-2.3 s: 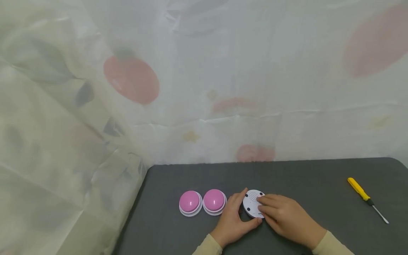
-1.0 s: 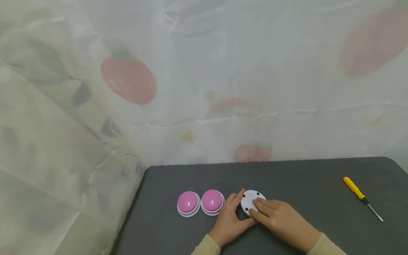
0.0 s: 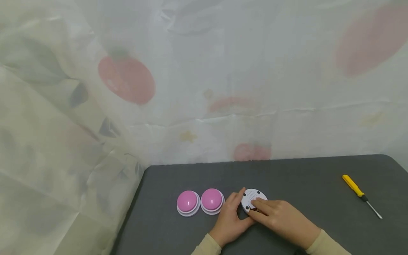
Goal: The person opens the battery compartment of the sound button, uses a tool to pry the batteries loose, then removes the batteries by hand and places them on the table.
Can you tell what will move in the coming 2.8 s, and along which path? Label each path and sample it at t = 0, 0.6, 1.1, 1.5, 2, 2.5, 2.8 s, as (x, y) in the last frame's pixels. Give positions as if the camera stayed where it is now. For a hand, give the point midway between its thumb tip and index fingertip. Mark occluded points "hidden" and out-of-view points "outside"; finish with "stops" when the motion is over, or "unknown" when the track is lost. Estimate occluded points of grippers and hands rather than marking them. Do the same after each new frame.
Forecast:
white battery cover: hidden hidden hidden (264, 191) (281, 174) (284, 181) (283, 183)
right hand: (250, 215) (252, 210) (257, 205) (264, 196) (281, 181) (282, 186) (282, 189)

